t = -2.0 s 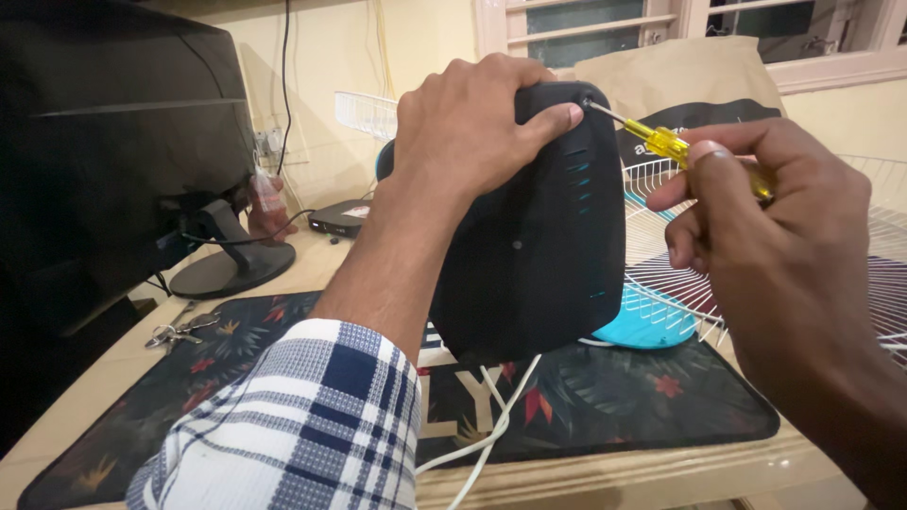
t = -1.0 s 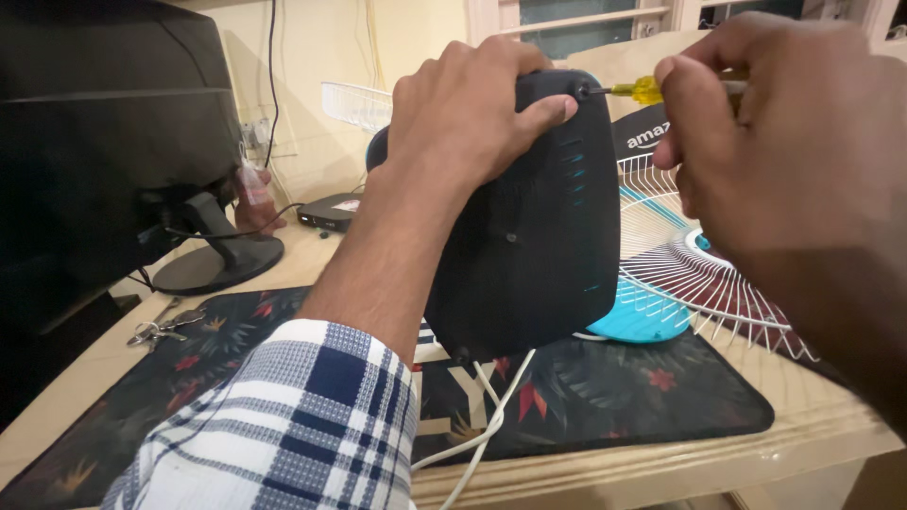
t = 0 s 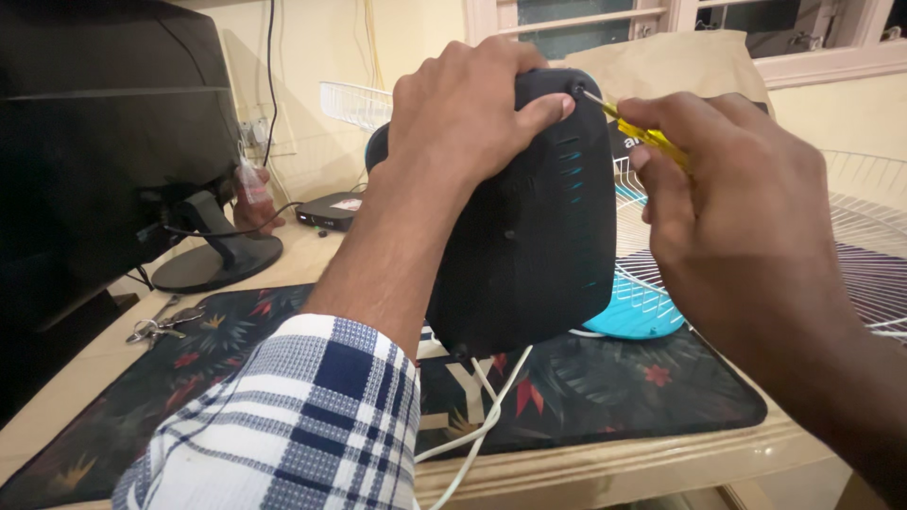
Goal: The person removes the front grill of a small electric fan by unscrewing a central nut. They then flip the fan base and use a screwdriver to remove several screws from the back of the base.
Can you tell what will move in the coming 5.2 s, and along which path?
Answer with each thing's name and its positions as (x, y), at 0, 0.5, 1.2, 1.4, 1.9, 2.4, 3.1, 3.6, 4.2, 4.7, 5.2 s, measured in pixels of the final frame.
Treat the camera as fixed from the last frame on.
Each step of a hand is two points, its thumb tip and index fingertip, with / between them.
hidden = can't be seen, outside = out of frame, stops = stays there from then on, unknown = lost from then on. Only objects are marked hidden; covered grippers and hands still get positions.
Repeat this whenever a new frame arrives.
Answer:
yellow-handled screwdriver: (642, 133) (639, 132) (657, 144) (653, 146) (627, 124) (638, 142) (632, 134) (647, 124) (629, 128) (649, 134) (645, 136)
right hand: (639, 153)/(626, 120) (634, 142)/(649, 138) (636, 147)/(637, 125) (635, 152)/(635, 133) (631, 121)/(655, 120) (632, 161)/(620, 138) (649, 139)/(650, 125) (638, 137)/(635, 110) (636, 146)/(643, 133) (630, 140)/(637, 116) (647, 157)/(641, 117)

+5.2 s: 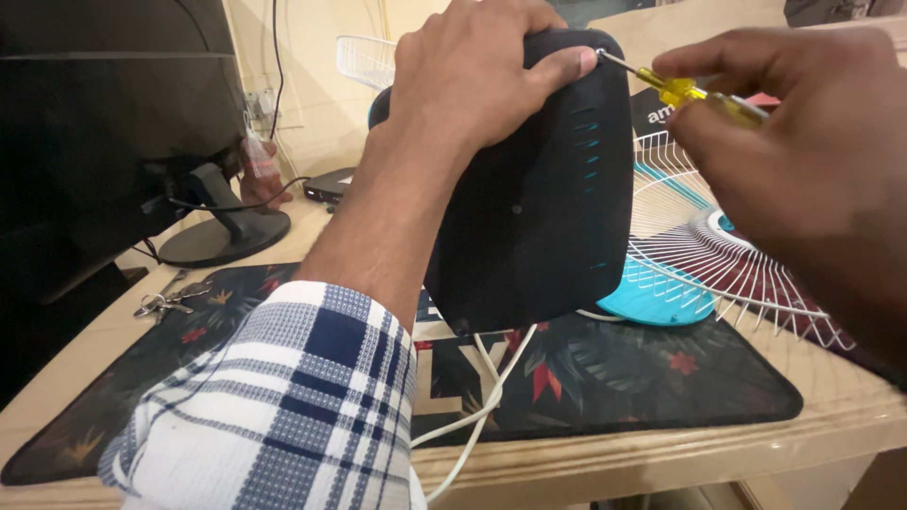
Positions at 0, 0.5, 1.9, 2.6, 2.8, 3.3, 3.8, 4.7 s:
yellow-handled screwdriver: (679, 91) (682, 86) (678, 73) (675, 90) (672, 88) (687, 75) (704, 84) (689, 81)
right hand: (681, 115)/(675, 69) (670, 104)/(681, 74) (712, 93)/(695, 75) (691, 106)/(673, 72) (703, 106)/(691, 102) (691, 94)/(692, 69) (677, 99)/(665, 100) (676, 112)/(673, 60)

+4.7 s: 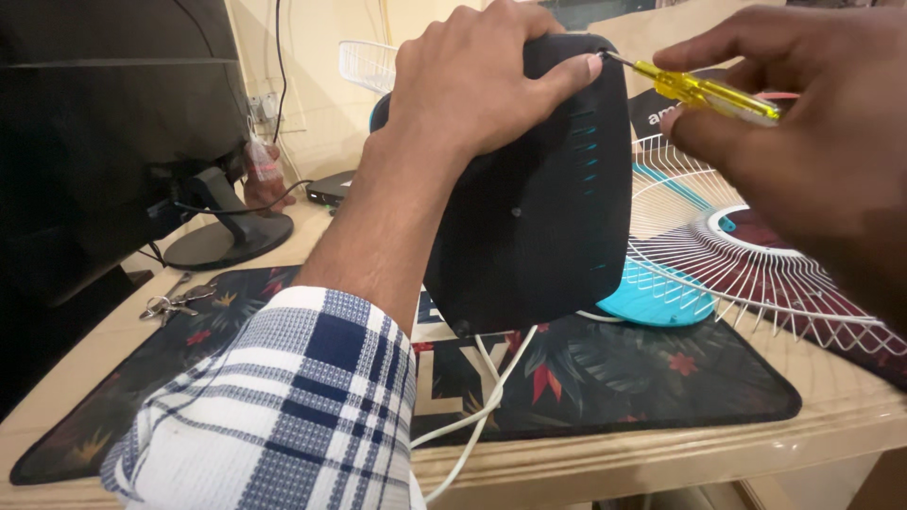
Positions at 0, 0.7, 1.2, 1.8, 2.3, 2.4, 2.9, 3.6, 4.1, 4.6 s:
yellow-handled screwdriver: (685, 88) (683, 78) (684, 73) (698, 95) (683, 55) (686, 50) (660, 60) (663, 49) (676, 230) (603, 352)
left hand: (588, 71)/(544, 41) (589, 67)/(549, 43) (588, 75)/(551, 45) (590, 71)/(552, 46) (591, 75)/(545, 45) (590, 74)/(547, 41) (590, 75)/(552, 21) (599, 68)/(597, 38) (601, 69)/(598, 32) (595, 58)/(592, 33)
right hand: (673, 118)/(669, 68) (709, 94)/(695, 77) (685, 80)/(681, 52) (695, 118)/(681, 87) (660, 73)/(651, 65) (647, 65)/(652, 59) (614, 72)/(615, 59) (609, 67)/(610, 60) (680, 248)/(671, 230) (611, 359)/(593, 345)

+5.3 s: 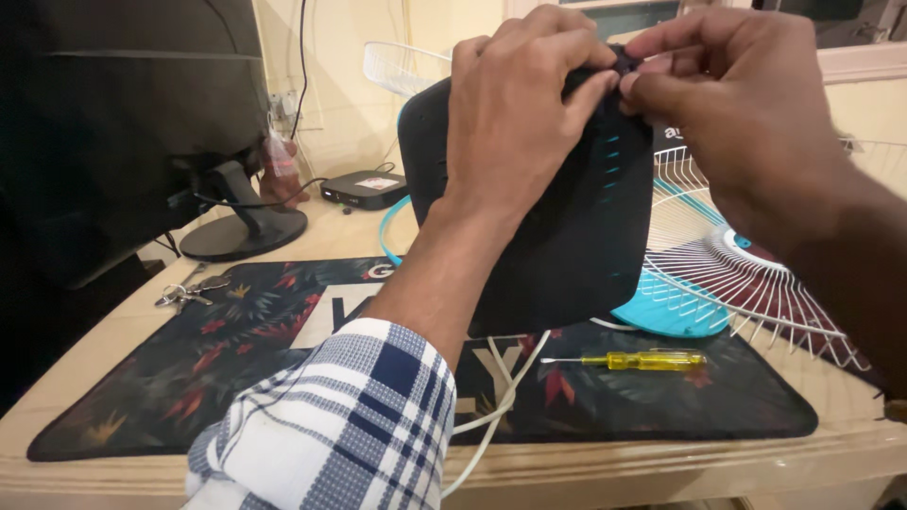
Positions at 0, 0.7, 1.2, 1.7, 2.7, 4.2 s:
small black rubber foot: (625, 64) (624, 66) (631, 66) (633, 151) (532, 222) (538, 237)
left hand: (614, 76)/(602, 63) (611, 80)/(600, 64) (611, 83)/(604, 60) (590, 176)/(578, 139) (518, 222)/(523, 223) (430, 279)/(381, 221)
right hand: (634, 77)/(631, 51) (632, 69)/(638, 65) (634, 72)/(635, 65) (648, 164)/(647, 150) (530, 241)/(528, 230) (554, 237)/(555, 204)

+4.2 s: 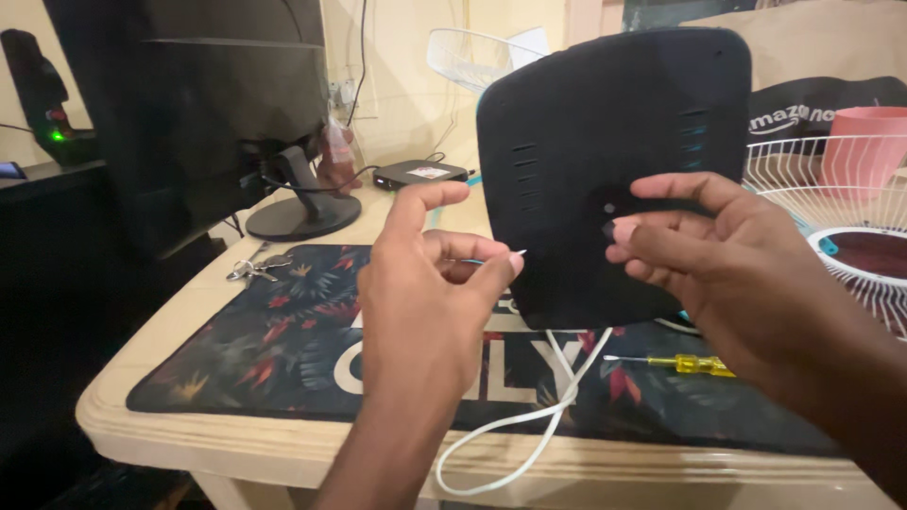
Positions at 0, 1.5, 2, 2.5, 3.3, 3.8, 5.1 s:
yellow-handled screwdriver: (686, 366) (686, 366) (686, 366) (686, 366) (692, 341) (666, 339) (650, 269)
table fan with black base: (609, 194) (609, 194) (609, 194) (609, 194) (631, 189) (636, 175) (628, 106)
small black rubber foot: (611, 229) (419, 330) stops
small silver screw: (520, 252) hidden (386, 338) stops
small silver screw: hidden hidden hidden (511, 322) (546, 313) (539, 289) (557, 247)
left hand: (513, 263)/(464, 204) (358, 344)/(350, 294) (349, 316)/(339, 276) (464, 265)/(433, 226) (558, 261)/(543, 272) (548, 228)/(536, 225) (544, 155)/(578, 182)
right hand: (638, 228)/(637, 195) (405, 334)/(394, 271) (447, 345)/(442, 276) (682, 323)/(683, 303) (723, 365)/(721, 362) (701, 366)/(702, 351) (685, 283)/(677, 271)

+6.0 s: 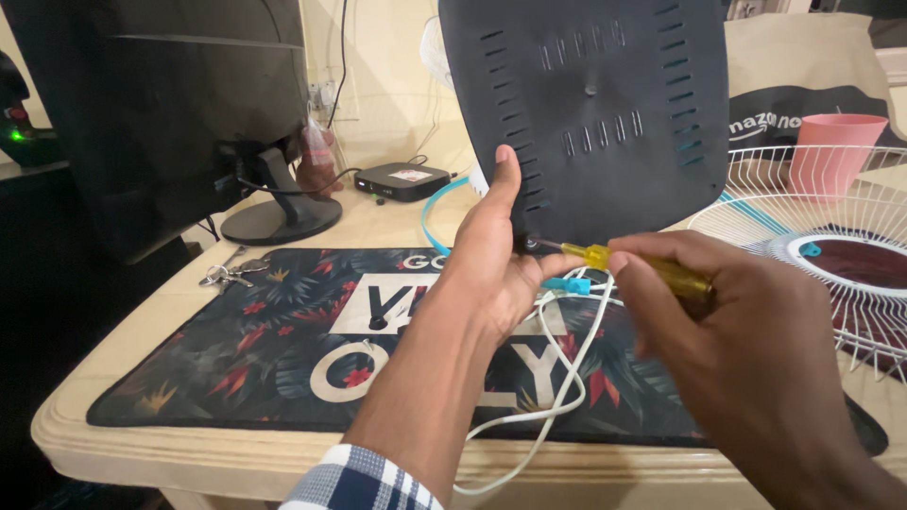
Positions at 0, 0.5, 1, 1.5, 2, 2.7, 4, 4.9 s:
yellow-handled screwdriver: (607, 259) (605, 265) (602, 261) (600, 252) (583, 251) (585, 255) (596, 253) (574, 242)
table fan with black base: (590, 92) (591, 93) (596, 99) (598, 94) (589, 89) (601, 94) (615, 83) (610, 91)
small silver screw: (531, 242) (530, 243) (535, 243) (536, 243) (529, 241) (536, 241) (546, 230) (539, 234)
left hand: (501, 150)/(551, 166) (499, 151)/(552, 164) (500, 155)/(551, 167) (502, 155)/(551, 166) (494, 154)/(553, 159) (505, 155)/(563, 154) stops
right hand: (628, 271)/(621, 261) (632, 275)/(621, 265) (619, 271)/(620, 259) (619, 252)/(628, 246) (597, 258)/(611, 253) (633, 283)/(597, 249) (606, 292)/(620, 248) (648, 291)/(607, 263)

